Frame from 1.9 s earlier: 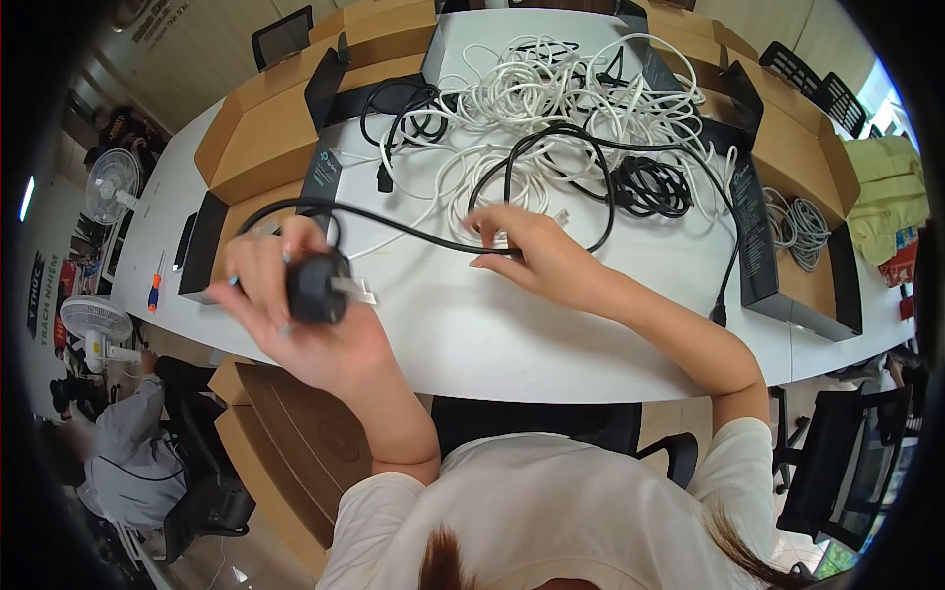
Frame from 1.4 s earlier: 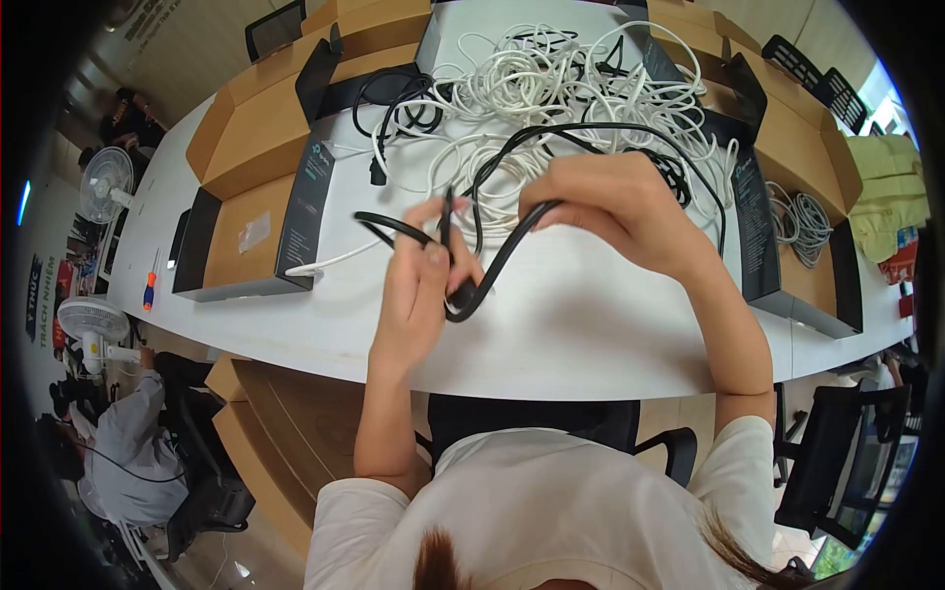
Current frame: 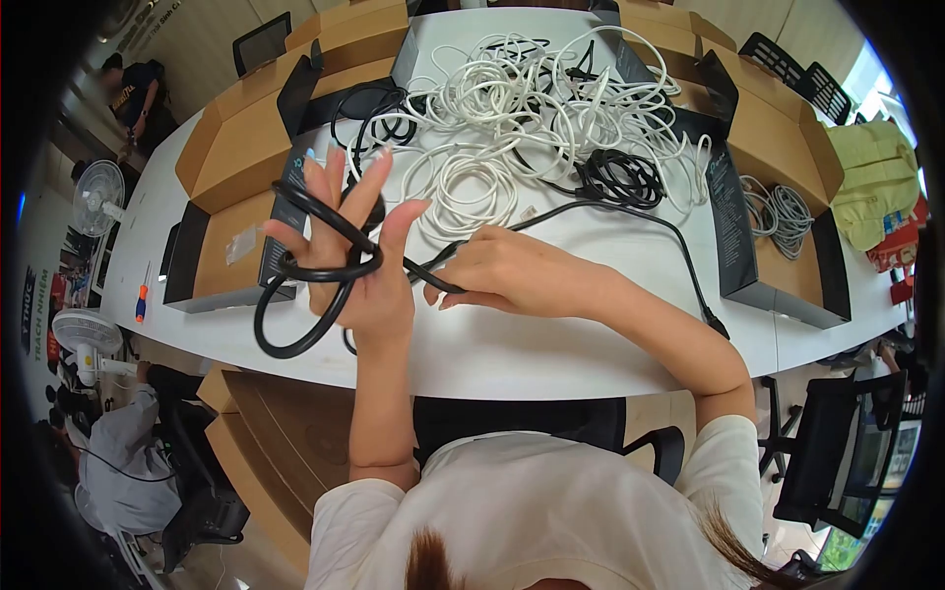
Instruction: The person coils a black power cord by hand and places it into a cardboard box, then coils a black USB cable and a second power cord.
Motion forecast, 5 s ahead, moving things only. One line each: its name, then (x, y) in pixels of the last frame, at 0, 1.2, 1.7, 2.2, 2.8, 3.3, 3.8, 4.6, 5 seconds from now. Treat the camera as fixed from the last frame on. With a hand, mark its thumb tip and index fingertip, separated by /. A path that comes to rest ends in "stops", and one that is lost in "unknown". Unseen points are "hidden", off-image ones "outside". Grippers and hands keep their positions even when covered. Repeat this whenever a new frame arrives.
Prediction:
black power cord: (347, 265) (363, 239) (328, 206) (305, 240) (270, 270) (333, 274) (458, 222) (414, 114) (346, 134)
left hand: (418, 189)/(366, 167) (417, 244)/(377, 196) (276, 225)/(279, 214) (296, 345)/(316, 360) (181, 416)/(192, 432) (202, 332)/(200, 349) (383, 206)/(402, 193) (356, 216)/(373, 215) (184, 252)/(187, 200)
right hand: (456, 311)/(448, 300) (456, 267)/(456, 222) (505, 122)/(520, 151) outside outside/(667, 10) (598, 40)/(608, 44) (491, 225)/(467, 174) (606, 52)/(592, 74) (586, 91)/(584, 113)

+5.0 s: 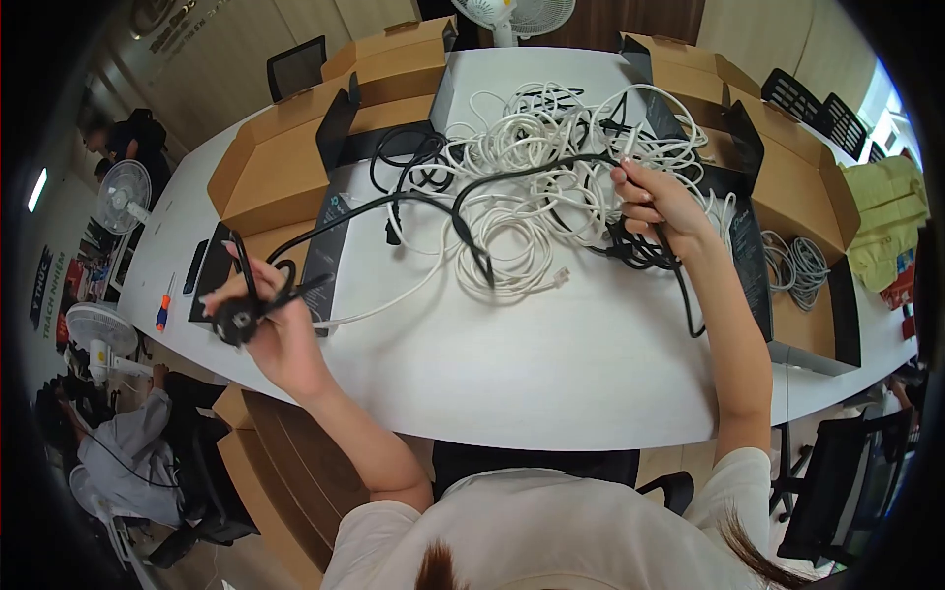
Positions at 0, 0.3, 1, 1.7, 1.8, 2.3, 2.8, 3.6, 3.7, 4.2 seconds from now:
black power cord: (399, 199) (360, 278) (356, 314) (449, 182) (460, 158) (554, 144) (562, 240) (453, 211) (464, 228) (335, 208)
left hand: (227, 295)/(229, 243) (151, 300)/(150, 280) (391, 320)/(342, 294) (482, 175)/(492, 226) (495, 159)/(503, 203) (585, 179)/(551, 192) (570, 258)/(538, 245) (421, 240)/(422, 265) (446, 241)/(448, 278) (270, 195)/(264, 195)
right hand: (627, 160)/(624, 183) (613, 225)/(637, 253) (722, 121)/(720, 161) (563, 270)/(565, 237) (548, 263)/(543, 226) (649, 156)/(648, 148) (786, 117)/(765, 108) (759, 108)/(744, 99) (745, 114)/(739, 101) (640, 179)/(656, 175)

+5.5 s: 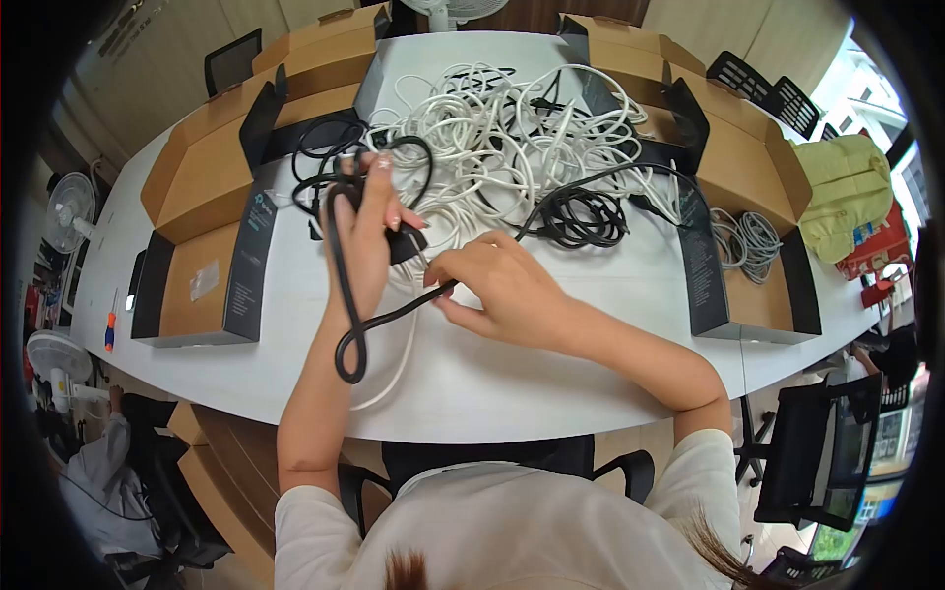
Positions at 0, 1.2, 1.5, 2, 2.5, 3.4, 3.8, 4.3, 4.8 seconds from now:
black power cord: (351, 221) (331, 185) (250, 169) (203, 172) (212, 175) (452, 379) (202, 264) (342, 199) (407, 260)
left hand: (385, 158)/(399, 176) (200, 180)/(234, 236) (143, 173)/(157, 214) (128, 181)/(134, 206) (132, 173)/(145, 212) (384, 394)/(422, 440) (132, 276)/(144, 294) (428, 218)/(378, 200) (417, 255)/(424, 255)
right hand: (447, 306)/(439, 288) (570, 136)/(570, 120) (633, 90)/(636, 73) (578, 83)/(558, 89) (542, 107)/(524, 105) (484, 142)/(489, 123) (469, 237)/(463, 219) (491, 261)/(474, 251) (475, 232)/(471, 211)

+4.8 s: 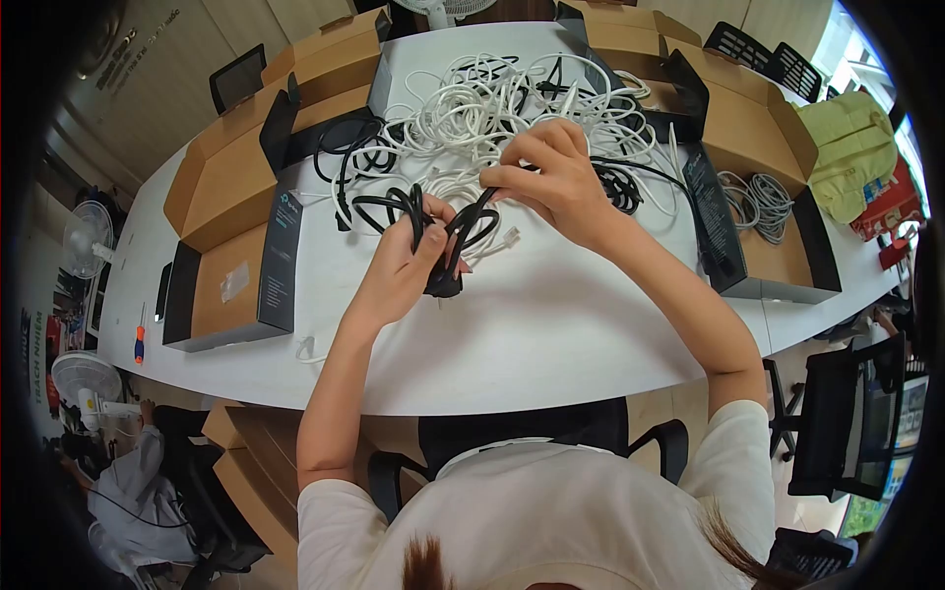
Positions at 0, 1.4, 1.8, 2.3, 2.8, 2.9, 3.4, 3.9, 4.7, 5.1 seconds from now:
black power cord: (436, 229) (298, 174) (457, 282) (415, 259) (432, 193) (453, 203) (494, 230) (499, 225) (435, 203) (427, 197)
left hand: (445, 222)/(451, 225) (353, 152)/(327, 146) (419, 369)/(484, 289) (329, 337)/(367, 318) (343, 226)/(383, 225) (387, 243)/(411, 235) (474, 261)/(484, 237) (496, 214)/(496, 211) (422, 192)/(425, 179) (412, 192)/(408, 178)
right hand: (496, 198)/(491, 179) (526, 262)/(534, 225) (550, 177)/(574, 123) (492, 150)/(510, 128) (513, 108)/(500, 163) (527, 96)/(509, 148) (543, 89)/(534, 137) (526, 127)/(520, 160) (464, 164)/(439, 198) (482, 225)/(480, 212)

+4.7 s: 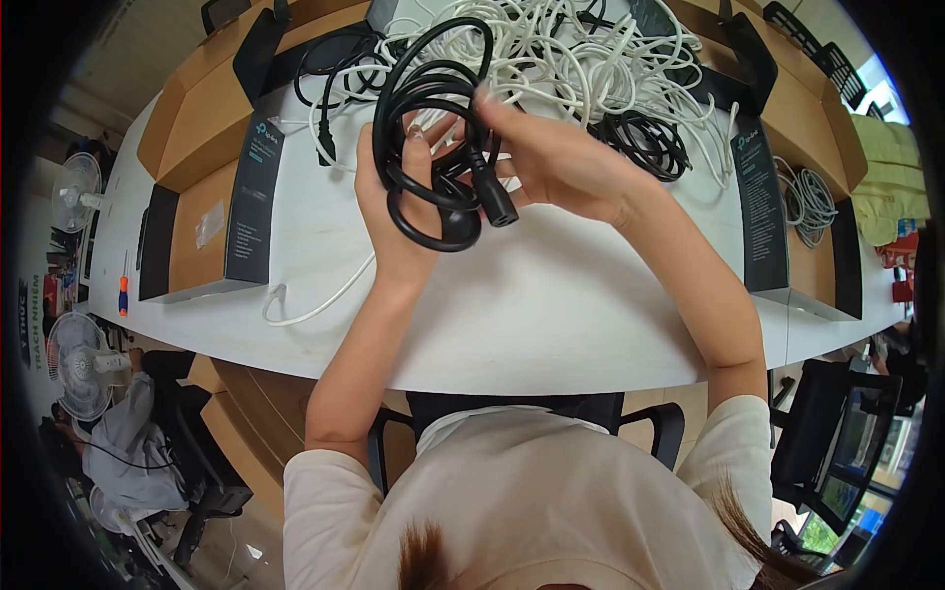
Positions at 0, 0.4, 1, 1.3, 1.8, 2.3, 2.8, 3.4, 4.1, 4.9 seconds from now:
black power cord: (436, 140) (425, 131) (418, 129) (479, 147) (424, 97) (341, 117) (431, 163) (480, 214) (483, 205) (401, 205)
left hand: (417, 125)/(424, 107) (404, 124)/(402, 104) (394, 118)/(397, 95) (483, 156)/(477, 127) (406, 84)/(413, 81) (333, 90)/(344, 81) (419, 131)/(434, 122) (468, 175)/(483, 151) (471, 174)/(489, 142) (384, 178)/(397, 163)
right hand: (482, 90)/(443, 133) (498, 175)/(497, 156) (576, 154)/(564, 144) (591, 144)/(585, 121) (530, 189)/(497, 141) (532, 200)/(504, 173) (604, 82)/(570, 70) (555, 114)/(531, 98) (538, 72)/(521, 75) (578, 65)/(544, 30)

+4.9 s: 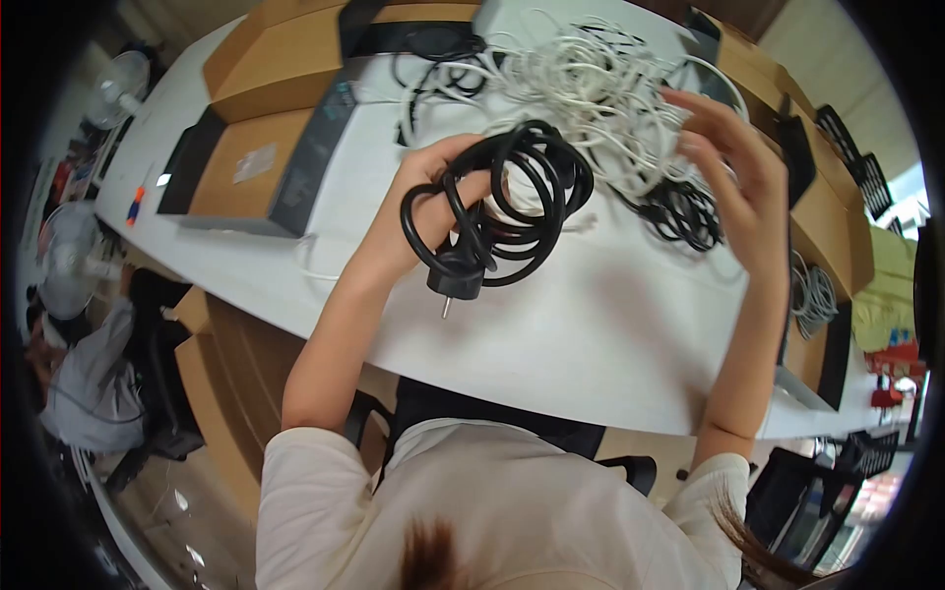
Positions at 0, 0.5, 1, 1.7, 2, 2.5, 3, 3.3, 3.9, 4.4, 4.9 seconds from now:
black power cord: (499, 204) (219, 137) (230, 137) (223, 132) (231, 127) stops
coiled black USB cable: (682, 214) (682, 214) (682, 214) (682, 214) (682, 214) (682, 214) (683, 222) (687, 219) (734, 208) (771, 210) (613, 216)
left hand: (494, 175)/(502, 165) (208, 131)/(213, 134) (220, 133)/(222, 134) (217, 152)/(212, 110) (275, 101)/(279, 58) (506, 246)/(528, 205) (527, 246)/(550, 220) (619, 248)/(657, 220) (640, 245)/(654, 233) (666, 274)/(690, 223) (621, 243)/(607, 177)
right hand: (685, 140)/(668, 104) (675, 170)/(659, 151) (687, 238)/(679, 225) (688, 232)/(682, 219) (671, 258)/(667, 244) (707, 240)/(730, 218) (691, 251)/(699, 234) (698, 241)/(705, 226) (750, 223)/(750, 217) (792, 241)/(788, 225) (625, 325)/(635, 288)

